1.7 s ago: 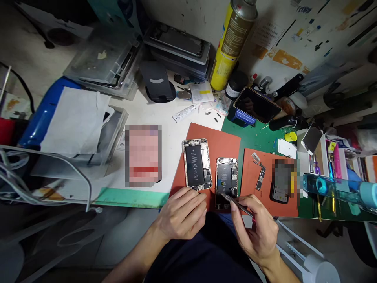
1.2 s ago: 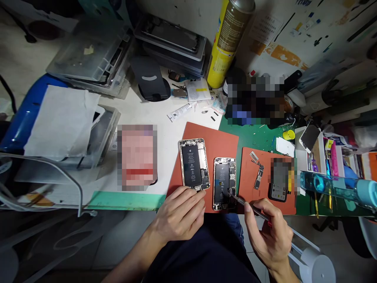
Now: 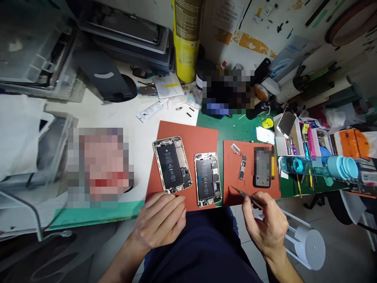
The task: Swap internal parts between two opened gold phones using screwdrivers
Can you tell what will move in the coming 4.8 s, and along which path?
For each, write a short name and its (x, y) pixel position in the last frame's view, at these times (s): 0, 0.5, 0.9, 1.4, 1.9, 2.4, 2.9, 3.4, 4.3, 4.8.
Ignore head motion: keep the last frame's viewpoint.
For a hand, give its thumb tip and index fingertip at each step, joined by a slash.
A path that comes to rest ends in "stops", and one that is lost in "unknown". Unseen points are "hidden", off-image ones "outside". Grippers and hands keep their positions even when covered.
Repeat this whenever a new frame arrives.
opened gold phone with logic board: (208, 179) (208, 179) (208, 179) (208, 179) (208, 179) (208, 179) (208, 179) (208, 179) (208, 179) (201, 197)
silver screwdriver with red cap: (249, 198) (242, 194) (243, 192) (245, 191) (246, 191) (248, 187) (255, 180) (249, 172) (250, 177) (250, 177)
left hand: (181, 207)/(186, 208) (181, 199)/(188, 194) (182, 186)/(180, 170) (192, 175)/(179, 154) (191, 172)/(179, 150) (195, 183)/(196, 168) (202, 192)/(207, 182) (201, 193)/(206, 185) (198, 194)/(207, 189) (183, 185)/(211, 178)
right hand: (247, 197)/(248, 200) (240, 192)/(243, 193) (239, 192)/(243, 191) (240, 191)/(244, 190) (241, 188)/(243, 191) (245, 184)/(248, 186) (253, 181)/(255, 185) (245, 179)/(244, 176) (218, 178)/(212, 182) (219, 193)/(212, 195)

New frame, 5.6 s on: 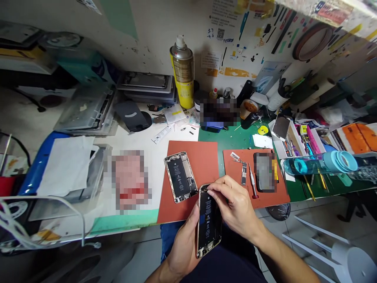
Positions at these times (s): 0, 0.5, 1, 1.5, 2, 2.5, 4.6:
opened gold phone with logic board: (209, 220) (210, 221) (210, 220) (210, 219) (211, 220) (209, 217) (200, 208)
left hand: (196, 204)/(213, 193) (197, 205)/(214, 197) (200, 204)/(214, 197) (200, 203)/(214, 195) (200, 203)/(212, 192) (198, 201)/(213, 194) (197, 189)/(201, 182)
right hand: (212, 191)/(203, 191) (212, 190)/(206, 194) (211, 191)/(204, 192) (210, 191)/(201, 192) (210, 188)/(207, 193) (217, 200)/(207, 187) (287, 180)/(284, 184)

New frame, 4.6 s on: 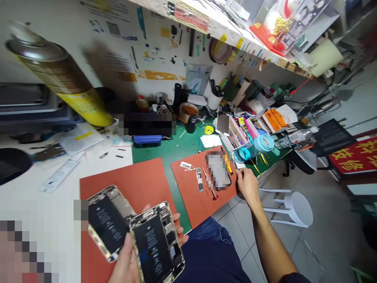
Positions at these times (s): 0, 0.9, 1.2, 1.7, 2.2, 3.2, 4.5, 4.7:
opened gold phone with logic board: (157, 245) (154, 282) outside outside outside outside outside outside
metal tweezers: (236, 165) (210, 184) (185, 201) (177, 212) (176, 210) (173, 210) (176, 205) (178, 207)
left hand: (143, 229)/(154, 212) (157, 247)/(170, 238) (165, 251)/(177, 243) (166, 255)/(179, 245) (164, 256)/(177, 244) (166, 252)/(180, 244) stops
right hand: (240, 169)/(239, 174) (202, 194)/(203, 194) (178, 214)/(183, 209) (169, 224)/(177, 223) (168, 225)/(176, 223) (163, 225)/(177, 222) (165, 221)/(177, 219) (168, 222)/(178, 221)

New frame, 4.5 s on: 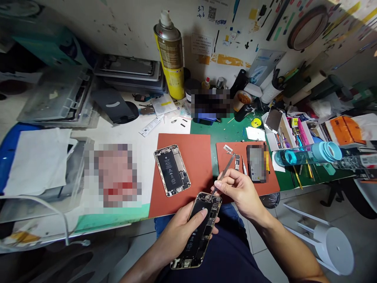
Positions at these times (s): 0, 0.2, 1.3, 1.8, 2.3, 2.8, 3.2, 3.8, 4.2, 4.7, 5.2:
opened gold phone with logic board: (197, 230) (197, 229) (200, 221) (200, 229) (200, 228) (200, 228) (201, 230) (201, 228) (201, 224) (203, 201) (207, 186)
metal tweezers: (223, 175) (224, 177) (227, 174) (227, 180) (226, 177) (226, 176) (225, 177) (225, 177) (253, 177) (277, 167) hidden
left hand: (210, 206)/(212, 207) (210, 206)/(212, 209) (210, 202)/(208, 206) (213, 205)/(212, 207) (214, 205)/(214, 206) (209, 193)/(212, 204) (211, 199)/(211, 206) (212, 198)/(211, 205) (209, 192)/(211, 200) (206, 183)/(201, 179) (205, 173)/(195, 160)
right hand: (215, 182)/(220, 186) (217, 184)/(221, 188) (222, 182)/(222, 183) (220, 183)/(224, 189) (218, 181)/(222, 187) (217, 182)/(222, 189) (217, 184)/(221, 191) (216, 184)/(219, 188) (247, 180)/(245, 177) (276, 176)/(275, 180) (248, 180)/(250, 187)

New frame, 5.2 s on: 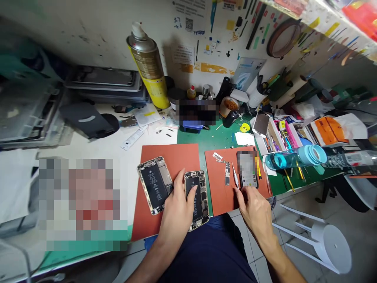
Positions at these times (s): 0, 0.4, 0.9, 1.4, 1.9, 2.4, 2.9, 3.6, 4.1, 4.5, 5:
silver screwdriver with red cap: (236, 178) (246, 187) (224, 194) (216, 176) (198, 171) (194, 170) (189, 172) (184, 175) (184, 175) stops
left hand: (193, 186)/(183, 171) (192, 192)/(183, 180) (196, 230)/(198, 204) (193, 223)/(198, 203) (195, 224)/(199, 204) (195, 222)/(197, 203) (197, 221)/(195, 203) (197, 220)/(195, 201) (200, 222)/(196, 205) (203, 229)/(195, 206) (201, 224)/(195, 204)
right hand: (239, 189)/(242, 195) (246, 193)/(246, 191) (225, 195)/(224, 194) (217, 179)/(218, 168) (195, 171)/(195, 166) (190, 170)/(189, 167) (186, 172)/(186, 171) (183, 176)/(182, 179) stops

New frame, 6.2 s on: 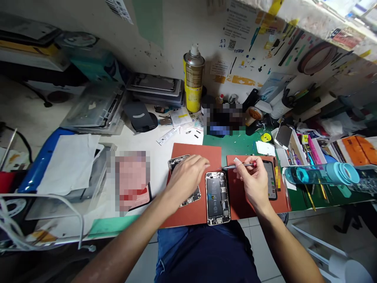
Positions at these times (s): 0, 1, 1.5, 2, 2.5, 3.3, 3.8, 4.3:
silver screwdriver with red cap: (240, 166) (235, 176) (232, 175) (229, 177) (228, 175) (222, 176) stops
left hand: (208, 164)/(208, 168) (199, 179)/(203, 181) (222, 226)/(218, 211) (221, 224)/(219, 211) (219, 221)/(218, 210) stops
right hand: (236, 163)/(244, 166) (230, 173)/(239, 176) (228, 175)/(234, 175) (225, 178)/(229, 178) (223, 176)/(225, 177) (219, 177)/(220, 177) stops

